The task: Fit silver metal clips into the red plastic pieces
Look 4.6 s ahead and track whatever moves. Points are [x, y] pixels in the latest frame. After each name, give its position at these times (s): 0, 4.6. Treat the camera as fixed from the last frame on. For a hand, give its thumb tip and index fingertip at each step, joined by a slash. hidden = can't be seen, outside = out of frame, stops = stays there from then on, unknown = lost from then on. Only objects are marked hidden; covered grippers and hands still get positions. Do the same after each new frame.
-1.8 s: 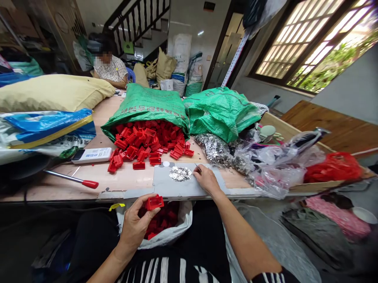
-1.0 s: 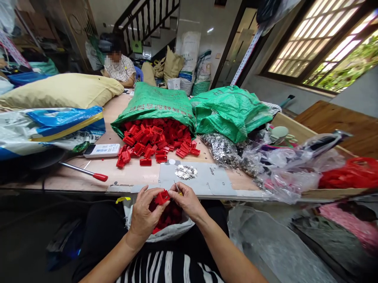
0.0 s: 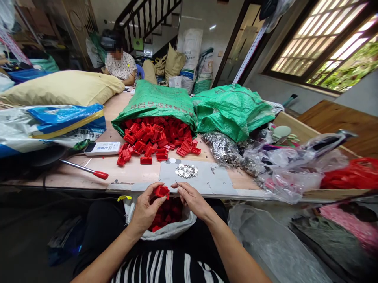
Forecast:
red plastic piece: [161, 191] [168, 184]
small yellow-handled screwdriver: [176, 193] [183, 186]
left hand: [165, 196]/[164, 184] [171, 190]/[173, 178]

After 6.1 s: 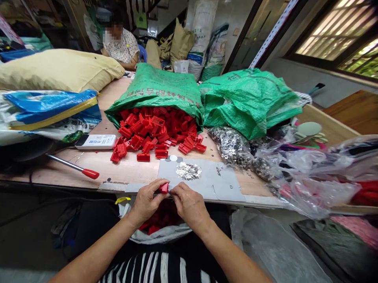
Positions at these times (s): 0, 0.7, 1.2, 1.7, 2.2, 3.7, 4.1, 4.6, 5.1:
red plastic piece: [164, 187] [159, 199] [161, 202] [157, 201] [156, 205] [162, 210] [158, 213] hidden hidden
small yellow-handled screwdriver: [172, 193] [176, 202] [175, 201] [174, 199] [171, 204] [175, 208] [171, 207] [167, 206] [207, 200]
left hand: [165, 193]/[169, 182] [160, 195]/[159, 194] [156, 195]/[159, 196] [157, 201]/[153, 202] [159, 209]/[161, 197] [163, 214]/[168, 205] [162, 219]/[164, 208] [151, 202]/[155, 189] [146, 165]/[148, 156]
right hand: [174, 194]/[170, 195] [174, 204]/[167, 188] [168, 207]/[161, 197] [174, 197]/[168, 192] [171, 205]/[168, 208] [176, 210]/[176, 211] [171, 214]/[170, 215] [171, 207]/[169, 211] [202, 200]/[201, 199]

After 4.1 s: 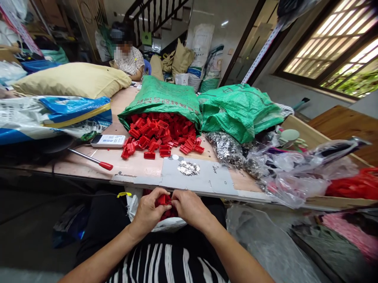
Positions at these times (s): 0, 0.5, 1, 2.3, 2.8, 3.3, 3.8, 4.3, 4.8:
red plastic piece: [149, 156] [149, 156] [153, 159] [164, 187] [162, 180] [158, 169] [157, 171] [158, 175] [159, 175]
small yellow-handled screwdriver: [175, 196] [172, 195] [205, 191] [225, 173] [210, 172] [193, 171] [171, 169] [171, 175] [177, 170]
left hand: [167, 205]/[169, 196] [158, 191]/[161, 181] [152, 162]/[154, 154] [160, 182]/[160, 185] [163, 182]/[159, 176] [164, 172]/[159, 167] [159, 174]/[158, 167] [160, 177]/[161, 170] [161, 179]/[161, 171]
right hand: [175, 201]/[174, 203] [175, 195]/[173, 199] [201, 191]/[200, 191] [221, 170]/[221, 171] unknown

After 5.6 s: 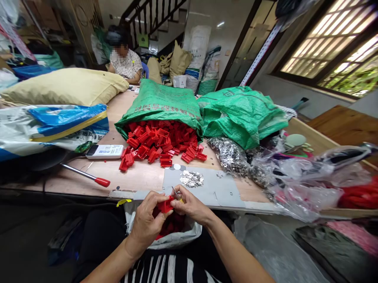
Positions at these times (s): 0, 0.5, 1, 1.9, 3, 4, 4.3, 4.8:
red plastic piece: [166, 205] [166, 208] [165, 208] [156, 196] [159, 196] [162, 193] stops
small yellow-handled screwdriver: [177, 194] [180, 201] [179, 202] [188, 172] [174, 200] [173, 197] stops
left hand: [168, 208]/[171, 200] [169, 212]/[169, 205] [166, 213]/[163, 204] [151, 194]/[152, 193] [163, 198]/[163, 183] [166, 199]/[170, 189] stops
right hand: [172, 202]/[174, 197] [174, 209]/[174, 202] [174, 209]/[172, 202] [188, 170]/[186, 169] [167, 206]/[165, 205] [174, 199]/[169, 198] stops

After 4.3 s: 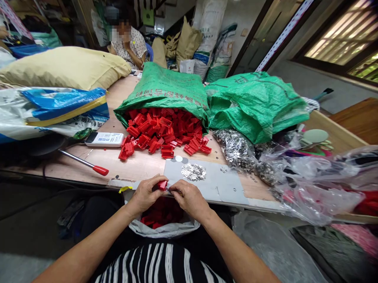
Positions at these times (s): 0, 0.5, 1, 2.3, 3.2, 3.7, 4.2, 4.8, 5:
red plastic piece: [162, 185] [161, 185] [162, 184] [157, 201] [161, 212] hidden hidden hidden hidden
red plastic piece: [167, 155] [167, 155] [167, 155] [167, 155] [167, 155] [167, 155] [164, 163] [160, 225] [162, 224]
small yellow-handled screwdriver: [173, 189] [172, 189] [172, 189] hidden hidden hidden hidden [216, 183] [230, 174]
left hand: [165, 192]/[169, 181] [166, 191]/[168, 181] [166, 191]/[168, 180] [155, 193]/[155, 195] [158, 204]/[158, 207] [148, 211]/[147, 208] [144, 208]/[146, 205] [162, 223]/[162, 208] [162, 223]/[159, 209]
right hand: [174, 192]/[169, 191] [172, 191]/[167, 190] [173, 193]/[168, 191] [166, 210]/[161, 193] [172, 210]/[162, 204] [175, 180]/[172, 171] [168, 170]/[165, 164] [213, 185]/[209, 181] [229, 175]/[226, 172]

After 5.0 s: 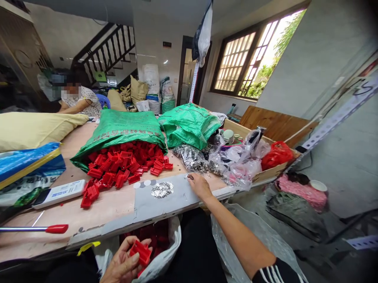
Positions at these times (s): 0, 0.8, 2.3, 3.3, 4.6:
red plastic piece: [141, 253] [137, 249] [130, 233] [135, 238] [131, 229]
small yellow-handled screwdriver: [190, 178] [184, 178] [146, 223] [153, 222] [172, 193]
left hand: [138, 250]/[136, 241] [137, 246]/[133, 241] [135, 236]/[132, 221] [142, 241]/[141, 225] [135, 234]/[131, 224]
right hand: [190, 179]/[188, 177] [183, 180]/[183, 180] [141, 225]/[139, 229] [142, 234]/[149, 227] [164, 195]/[165, 195]

